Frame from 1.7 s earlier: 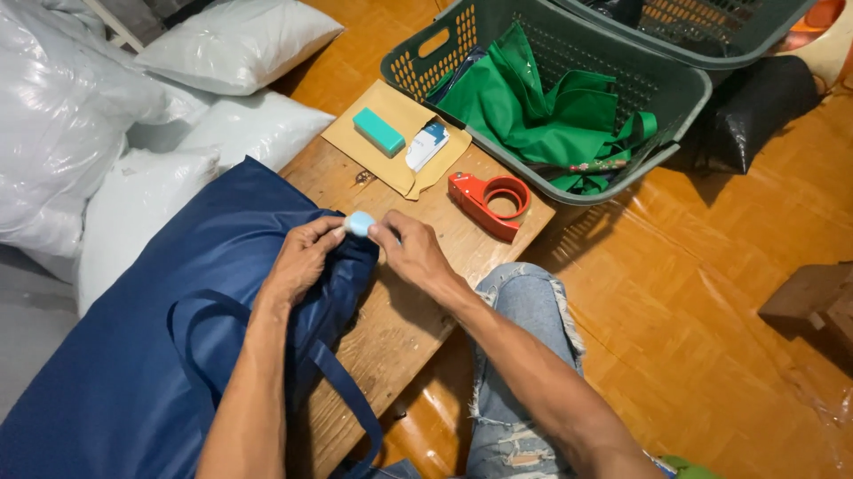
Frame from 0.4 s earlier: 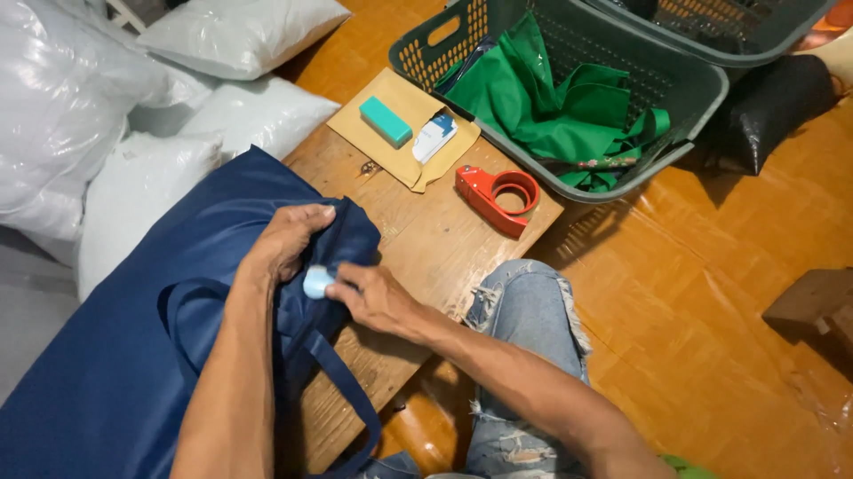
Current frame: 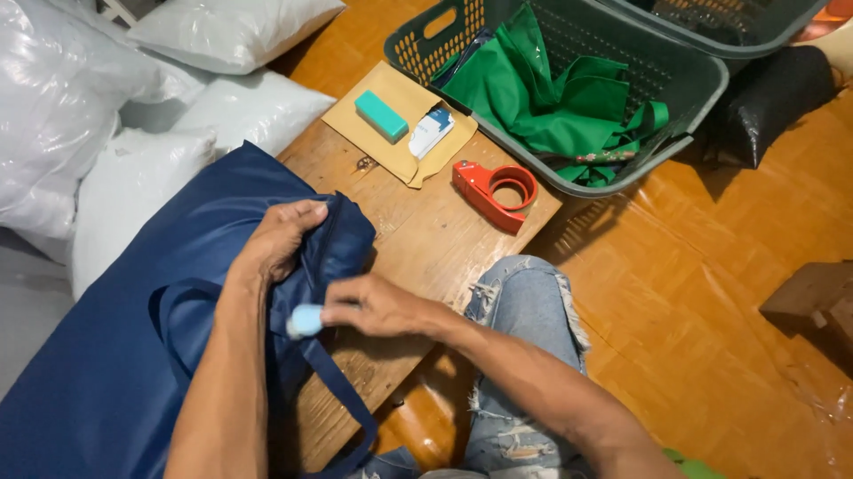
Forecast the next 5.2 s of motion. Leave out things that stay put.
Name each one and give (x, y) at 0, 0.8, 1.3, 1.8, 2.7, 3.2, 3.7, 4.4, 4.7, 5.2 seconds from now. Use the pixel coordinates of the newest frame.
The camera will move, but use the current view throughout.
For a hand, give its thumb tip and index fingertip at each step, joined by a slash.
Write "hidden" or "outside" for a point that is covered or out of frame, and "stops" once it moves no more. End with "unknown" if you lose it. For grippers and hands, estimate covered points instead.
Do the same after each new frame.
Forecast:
navy blue stuffed tote bag: (157, 333) (161, 328) (158, 343) (161, 344) (164, 376) (149, 366) (164, 334) (174, 334) (164, 336) (157, 337)
small light blue brush: (311, 319) (355, 222) (326, 272) (337, 256) (354, 256) (301, 303) (323, 269) (249, 435) (218, 471) (229, 462)
left hand: (325, 210)/(330, 209) (335, 217)/(342, 205) (325, 214)/(328, 213) (327, 210)/(332, 211) outside/(315, 442) (160, 428)/(72, 437) (163, 413)/(81, 426) (237, 431)/(219, 441) (247, 444)/(231, 428) (275, 445)/(245, 417)
right hand: (326, 319)/(334, 321) (358, 228)/(370, 234) (339, 272)/(344, 281) (346, 264)/(352, 274) (349, 290)/(351, 263) (324, 298)/(313, 298) (336, 274)/(328, 266) (262, 439)/(249, 427) (230, 474)/(216, 461) (240, 468)/(231, 457)

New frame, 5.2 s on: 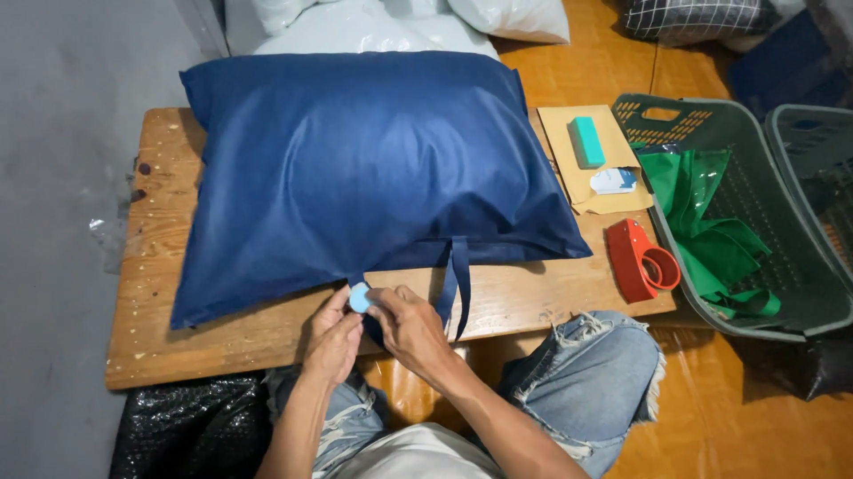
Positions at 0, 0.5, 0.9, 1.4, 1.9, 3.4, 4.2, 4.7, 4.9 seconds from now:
small light blue brush: (364, 299) (367, 306) (374, 324) (373, 322) (384, 341) (438, 323) (432, 319) (449, 311) (452, 310)
left hand: (367, 316)/(358, 279) (355, 316)/(357, 285) (355, 291)/(358, 288) (362, 291)/(358, 283) (357, 295)/(337, 286) (378, 329)/(355, 304) (381, 346)/(367, 341) (404, 325)/(406, 313) (413, 305)/(407, 287)
right hand: (370, 310)/(366, 297) (373, 317)/(370, 305) (384, 332)/(382, 327) (385, 328)/(384, 331) (394, 349)/(396, 352) (446, 339)/(440, 327) (441, 334)/(434, 319) (453, 321)/(456, 311) (455, 321)/(453, 317)

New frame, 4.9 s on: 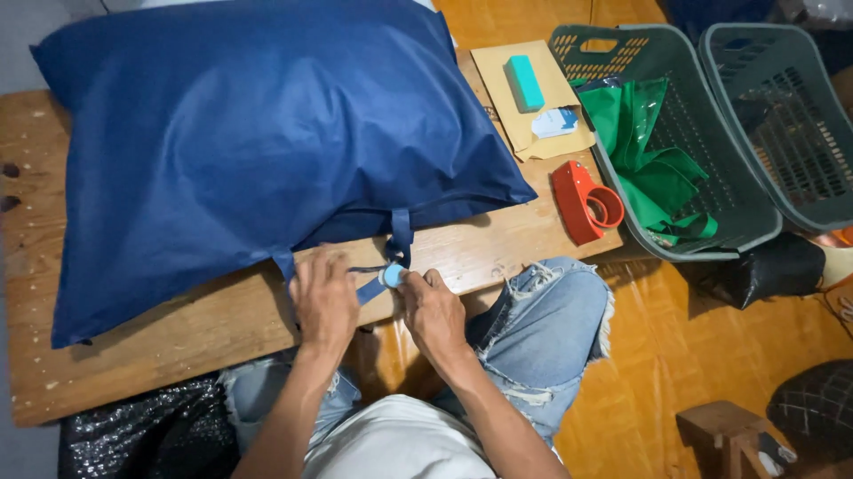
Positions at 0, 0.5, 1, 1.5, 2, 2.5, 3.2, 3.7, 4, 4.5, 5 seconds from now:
navy blue stuffed tote bag: (271, 144) (271, 146) (267, 149) (269, 148) (273, 152) (275, 148) (278, 142) (292, 145) (300, 147) (295, 148) (284, 147)
small light blue brush: (396, 275) (396, 278) (396, 280) (368, 309) (371, 289) (383, 260) (369, 296) (393, 326) (426, 264) (332, 111) (370, 161)
left hand: (355, 276)/(345, 258) (373, 300)/(358, 292) (388, 298)/(382, 285) (357, 330)/(347, 326) (353, 336)/(347, 342) (353, 338)/(349, 339) (354, 337)/(349, 332) (371, 361)/(341, 320) (310, 225)/(311, 215) (289, 88)/(291, 94) (281, 70)/(285, 80)
right hand: (401, 286)/(399, 282) (402, 288)/(399, 285) (402, 289)/(401, 288) (382, 319)/(377, 309) (384, 296)/(376, 282) (396, 265)/(388, 255) (385, 299)/(376, 288) (406, 323)/(393, 320) (438, 275)/(428, 257) (351, 127)/(339, 106) (388, 176)/(376, 159)

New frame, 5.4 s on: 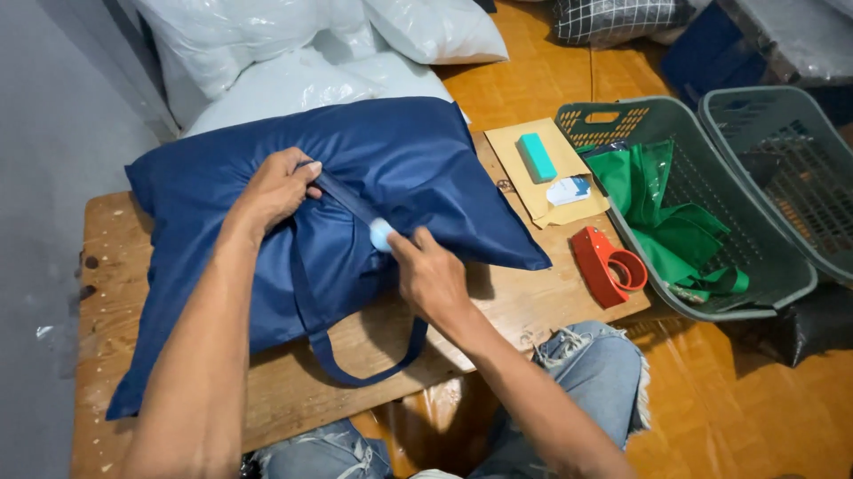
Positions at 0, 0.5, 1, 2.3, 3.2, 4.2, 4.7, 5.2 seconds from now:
navy blue stuffed tote bag: (320, 226) (322, 224) (320, 226) (332, 212) (364, 211) (342, 211) (329, 210) (327, 218)
small light blue brush: (384, 236) (420, 263) (412, 246) (415, 209) (445, 224) (398, 147) (348, 203) (305, 314)
left hand: (317, 166)/(318, 174) (322, 169)/(322, 179) (319, 170)/(320, 180) (385, 213)/(394, 206) (378, 186)/(425, 184) (308, 83)/(379, 95) (289, 93)/(361, 106) (279, 105)/(358, 116)
right hand: (396, 250)/(390, 238) (425, 280)/(421, 263) (425, 261)/(418, 246) (421, 228)/(418, 202) (453, 242)/(451, 217) (410, 169)/(404, 149) (361, 217)/(354, 216) (327, 319)/(310, 315)

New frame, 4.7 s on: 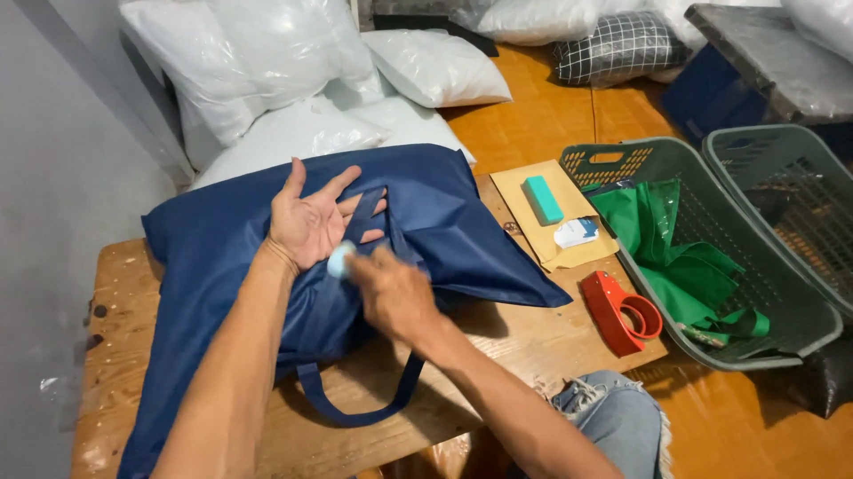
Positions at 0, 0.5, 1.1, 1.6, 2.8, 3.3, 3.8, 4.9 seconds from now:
navy blue stuffed tote bag: (327, 266) (325, 274) (318, 279) (323, 278) (322, 282) (322, 281) (315, 292) (317, 280)
small light blue brush: (344, 261) (301, 375) (329, 293) (336, 232) (406, 303) (549, 284) (509, 336) (433, 408)
left hand: (288, 159)/(357, 165) (277, 171)/(355, 173) (270, 178)/(350, 177) (251, 183)/(345, 175) (350, 213)/(356, 196) (365, 224)/(365, 211) (334, 340)/(299, 357) outside
right hand: (357, 274)/(350, 273) (324, 379)/(306, 376) (346, 307)/(331, 294) (348, 239)/(339, 232) (421, 322)/(411, 304) (528, 290)/(552, 283) (498, 352)/(504, 351) (420, 425)/(432, 428)

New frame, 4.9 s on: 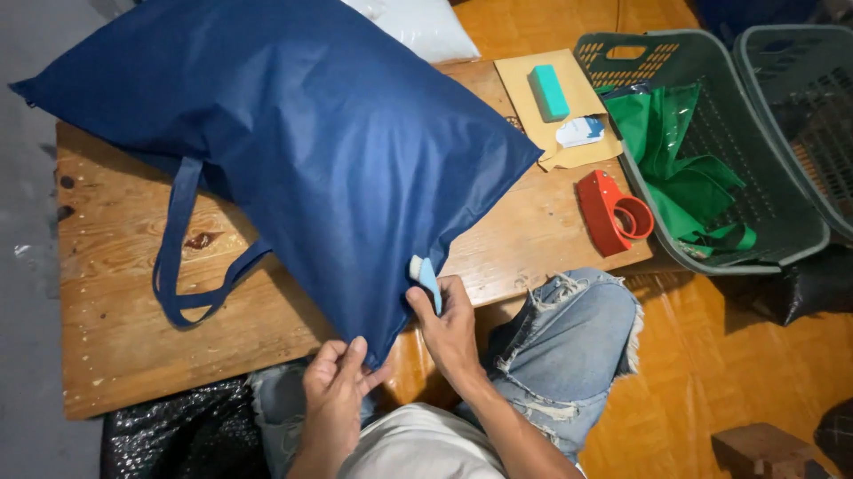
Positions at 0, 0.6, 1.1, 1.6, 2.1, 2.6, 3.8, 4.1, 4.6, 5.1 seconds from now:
navy blue stuffed tote bag: (309, 140) (309, 142) (308, 148) (310, 151) (309, 141) (309, 147) (304, 157) (304, 165) stops
small light blue brush: (426, 279) (383, 360) (425, 309) (399, 316) (420, 299) (406, 305) (425, 295) (455, 278) (460, 283) (452, 298)
left hand: (358, 347)/(362, 359) (354, 347)/(356, 350) (317, 356)/(327, 357) (336, 355)/(346, 331) (327, 354)/(333, 329) (326, 342)/(358, 348) (353, 318)/(388, 308) (371, 311)/(397, 322) (358, 310)/(390, 312) (415, 282)/(440, 285)
right hand: (412, 293)/(423, 297) (389, 372)/(406, 374) (423, 316)/(434, 325) (409, 328)/(410, 328) (428, 313)/(428, 315) (418, 322)/(416, 319) (433, 313)/(432, 306) (460, 293)/(461, 292) (461, 300)/(462, 295) (458, 314)/(457, 310)

